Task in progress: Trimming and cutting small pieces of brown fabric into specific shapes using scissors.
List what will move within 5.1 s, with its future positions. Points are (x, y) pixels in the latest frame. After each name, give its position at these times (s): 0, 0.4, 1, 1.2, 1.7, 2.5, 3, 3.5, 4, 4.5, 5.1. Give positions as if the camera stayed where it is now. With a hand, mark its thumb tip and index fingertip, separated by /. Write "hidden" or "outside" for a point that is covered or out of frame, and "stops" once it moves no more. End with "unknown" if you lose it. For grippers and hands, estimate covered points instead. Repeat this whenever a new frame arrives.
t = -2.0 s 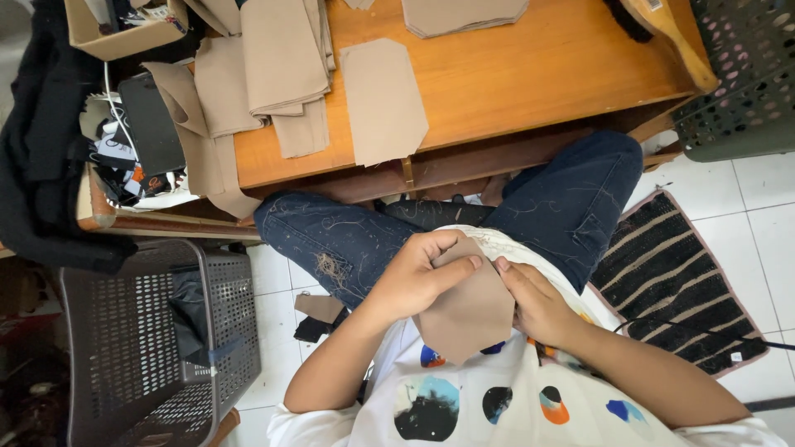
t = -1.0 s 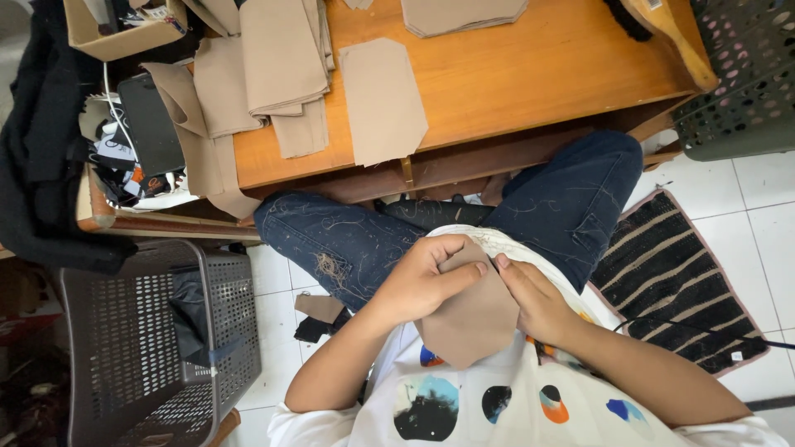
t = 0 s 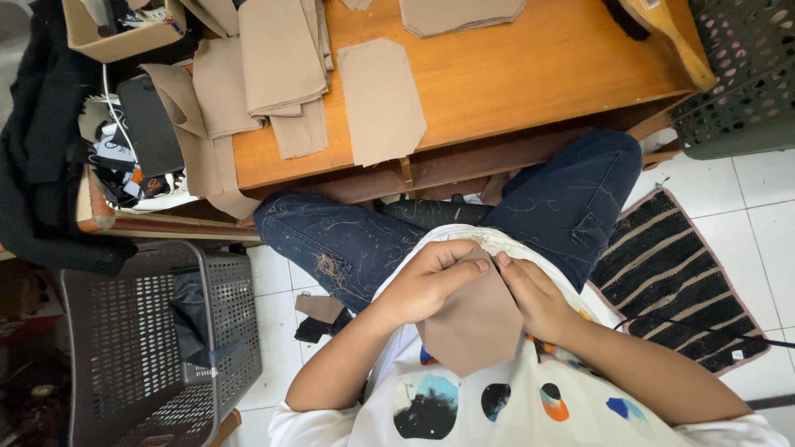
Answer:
brown fabric piece with clipped corners: (471, 315) (472, 316) (473, 317) (471, 316) (460, 274) (475, 224) (449, 213) (444, 213) (454, 216) (461, 218) (438, 215)
black thread snips: hidden hidden hidden hidden (533, 257) (572, 238) (569, 246) (588, 248) (591, 234) (608, 224) (616, 219)
left hand: (488, 262)/(487, 280) (489, 265)/(489, 283) (491, 265)/(489, 285) (491, 265)/(491, 283) (448, 217)/(464, 214) (448, 217)/(471, 198) (435, 228)/(469, 206) (458, 239)/(460, 202) (460, 237)/(461, 198) (458, 240)/(458, 201) (459, 247)/(452, 204)
right hand: (502, 251)/(497, 294) (506, 247)/(496, 299) (503, 256)/(492, 299) (503, 250)/(501, 301) (507, 279)/(508, 249) (569, 216)/(563, 239) (511, 259)/(561, 265) (542, 237)/(579, 257) (531, 236)/(577, 254) (562, 223)/(588, 241) (585, 200)/(599, 233)

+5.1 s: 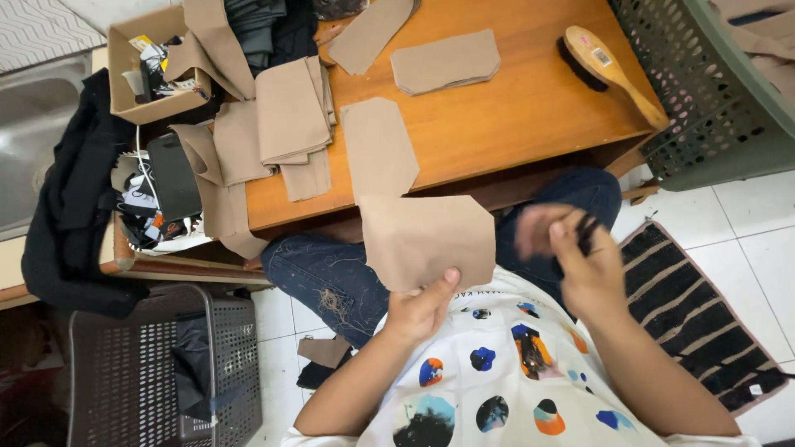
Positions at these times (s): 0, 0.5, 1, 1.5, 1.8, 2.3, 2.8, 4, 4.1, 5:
brown fabric piece with clipped corners: (429, 242) (421, 249) (419, 248) (420, 246) (420, 247) (424, 246) (450, 255) (459, 254) (461, 251) (430, 252)
black thread snips: (580, 237) (503, 297) (500, 299) (499, 298) (499, 297) (501, 289) (548, 256) (541, 254) (537, 252) (535, 299)
left hand: (449, 270)/(441, 232) (456, 269)/(444, 237) (451, 267)/(438, 241) (452, 264)/(439, 237) (455, 267)/(442, 243) (456, 267)/(443, 240) (482, 275)/(461, 231) (465, 255)/(452, 225) (463, 248)/(455, 232) (422, 273)/(451, 227)
right hand: (552, 222)/(568, 250) (513, 268)/(491, 296) (513, 271)/(489, 304) (509, 266)/(489, 304) (510, 267)/(490, 305) (512, 264)/(494, 303) (526, 257)/(521, 245) (498, 249)/(534, 259) (501, 244)/(533, 254) (544, 270)/(525, 298)

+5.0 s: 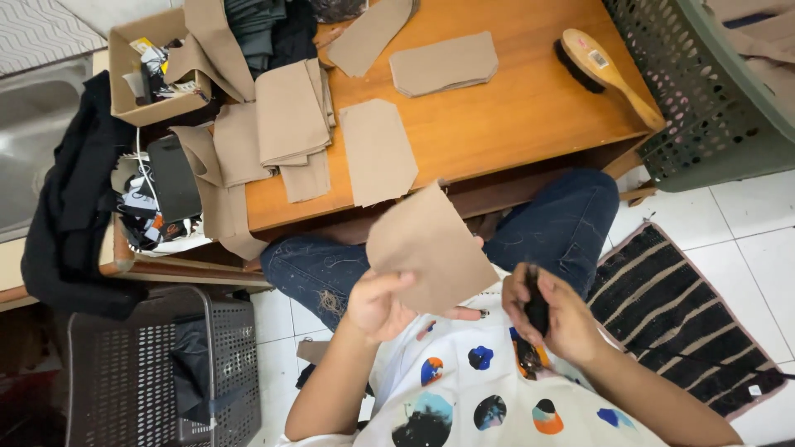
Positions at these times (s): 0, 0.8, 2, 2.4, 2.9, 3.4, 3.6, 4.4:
brown fabric piece with clipped corners: (430, 252) (435, 253) (445, 249) stops
black thread snips: (534, 299) (512, 311) (516, 307) stops
left hand: (422, 273)/(451, 227) (450, 307)/(451, 247) (463, 296)/(464, 239) (461, 299)/(458, 238) (464, 300)/(461, 232) (465, 303)/(462, 231) (465, 301)/(462, 231) (460, 305)/(460, 249)
right hand: (543, 270)/(524, 298) (510, 279)/(505, 322) (516, 272)/(511, 320) stops

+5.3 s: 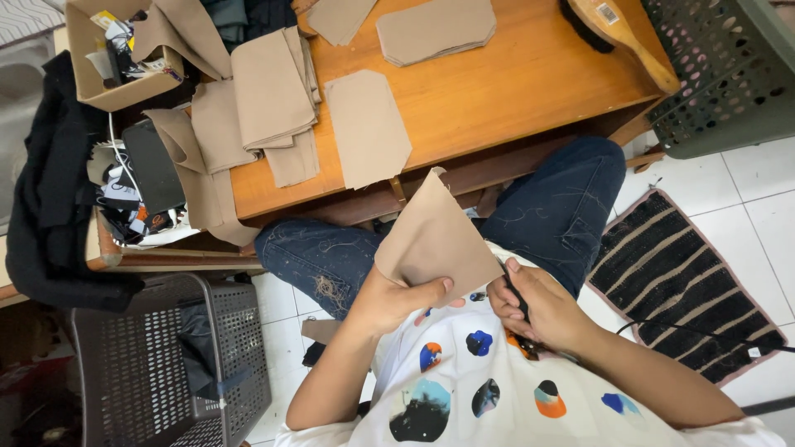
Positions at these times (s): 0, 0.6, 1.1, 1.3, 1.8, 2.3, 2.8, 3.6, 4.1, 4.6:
brown fabric piece with clipped corners: (437, 242) (443, 245) (443, 244) (444, 246) (445, 247) (449, 250) (450, 250) (453, 250) (453, 244) (459, 253)
left hand: (458, 294)/(454, 221) (463, 302)/(461, 229) (461, 301)/(458, 226) (462, 297)/(457, 221) (466, 302)/(459, 222) (468, 305)/(464, 227) (469, 306)/(468, 233) (472, 308)/(476, 243) (472, 312)/(480, 257) (477, 311)/(482, 250)

